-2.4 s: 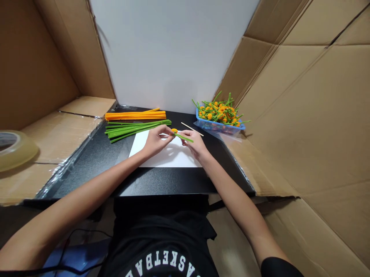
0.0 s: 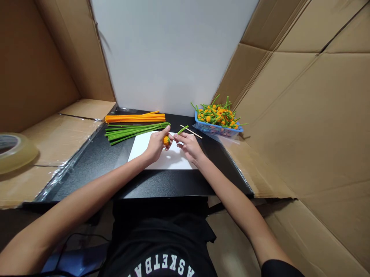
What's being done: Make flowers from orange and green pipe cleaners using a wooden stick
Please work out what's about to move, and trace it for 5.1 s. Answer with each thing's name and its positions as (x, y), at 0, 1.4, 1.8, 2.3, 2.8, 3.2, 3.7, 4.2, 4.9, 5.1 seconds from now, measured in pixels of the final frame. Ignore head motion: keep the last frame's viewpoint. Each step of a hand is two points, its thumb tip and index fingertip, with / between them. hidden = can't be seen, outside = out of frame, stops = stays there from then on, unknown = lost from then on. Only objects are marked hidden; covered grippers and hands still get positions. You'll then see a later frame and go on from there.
orange and green pipe cleaner flower: (171, 138) (178, 136) (176, 134) (173, 134) (174, 135) (176, 139) (173, 138) (174, 132) (177, 130) (174, 132)
left hand: (172, 126)/(171, 139) (175, 140)/(175, 135) (178, 140)/(173, 134) (177, 139)/(171, 130) (177, 138)/(175, 130) (177, 140)/(176, 132) (179, 142)/(176, 134) (176, 137)/(171, 133) (177, 139)/(171, 135) (177, 140)/(171, 135)

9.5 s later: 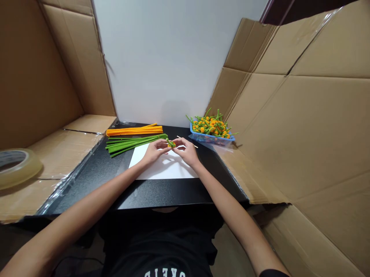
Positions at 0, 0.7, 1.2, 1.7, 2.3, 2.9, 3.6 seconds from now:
orange and green pipe cleaner flower: (171, 144) (171, 147) (172, 142) (174, 141) (215, 113) hidden hidden
left hand: (173, 149)/(172, 142) (172, 150)/(169, 144) (155, 145)/(156, 137) (144, 141)/(147, 141) (146, 143)/(147, 143) (146, 138)/(142, 138) (122, 132)/(124, 132)
right hand: (172, 148)/(173, 143) (172, 148)/(170, 144) (173, 146)/(172, 142) (174, 144)/(174, 139) (216, 115)/(218, 114) (163, 129)/(161, 128) (146, 132)/(146, 128)

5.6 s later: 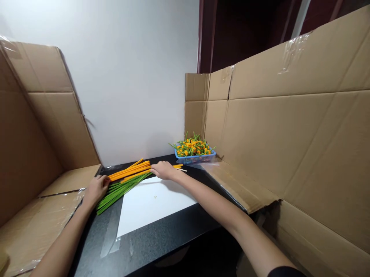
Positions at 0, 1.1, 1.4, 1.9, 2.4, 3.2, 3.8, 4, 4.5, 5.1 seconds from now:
orange pipe cleaner: (145, 174) (160, 213) (161, 208) (143, 175) (138, 184) (137, 186) (135, 186) (135, 186) (123, 194) (123, 197)
orange pipe cleaner: (155, 171) (161, 221) (164, 214) (182, 165) (184, 190) (182, 190) (184, 191) (184, 191) (181, 193) (179, 196)
left hand: (110, 181)/(110, 182) (158, 177)/(166, 189) (159, 177)/(163, 186) (146, 173)/(149, 168) (152, 178)/(153, 182) (153, 178)/(156, 173) (155, 175)/(156, 173) (157, 176)/(156, 173) (154, 181)/(159, 180) (154, 177)/(154, 178)
right hand: (151, 172)/(154, 173) (155, 176)/(156, 182) (161, 171)/(163, 174) (172, 158)/(169, 155) (161, 167)/(158, 167) (159, 172)/(159, 168) (158, 173)/(157, 173) (158, 173)/(156, 174) (157, 175)/(156, 177) (156, 175)/(155, 177)

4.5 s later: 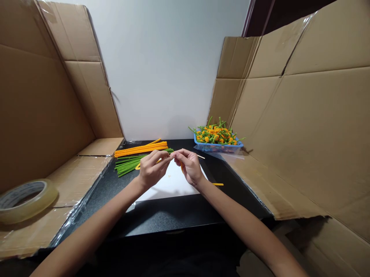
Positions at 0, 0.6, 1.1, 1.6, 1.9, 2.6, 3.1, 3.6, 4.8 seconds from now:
orange pipe cleaner: (139, 165) (139, 168) (140, 168) (139, 169) (141, 168) (139, 166) (136, 163) (134, 173) (143, 159)
orange pipe cleaner: (198, 177) (195, 179) (195, 180) (202, 175) (205, 176) (208, 173) stops
left hand: (170, 159)/(175, 159) (170, 156)/(171, 156) (170, 156)/(168, 156) (170, 155)/(172, 150) (172, 157)/(172, 152) (170, 159)/(173, 155) (168, 159)/(173, 155) (170, 160)/(171, 159) (169, 164)/(172, 163)
right hand: (174, 153)/(172, 156) (173, 153)/(171, 156) (172, 154)/(171, 155) (172, 154)/(170, 155) (174, 154)/(171, 156) (175, 155)/(172, 158) (175, 157)/(172, 159) (175, 159)/(171, 161) (174, 163)/(173, 163)

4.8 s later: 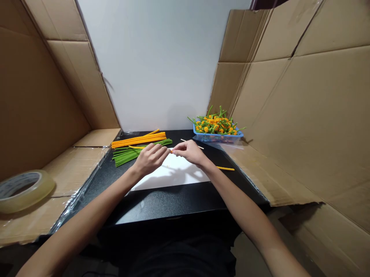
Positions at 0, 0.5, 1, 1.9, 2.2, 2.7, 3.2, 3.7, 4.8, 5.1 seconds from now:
orange pipe cleaner: (140, 149) (132, 158) (136, 152) (136, 156) (135, 153) (126, 148) (135, 145) (137, 151) (137, 142) (136, 143)
orange pipe cleaner: (205, 162) (202, 168) (201, 171) (199, 149) (201, 155) (191, 164) (200, 158) (198, 152) (196, 170) (196, 170)

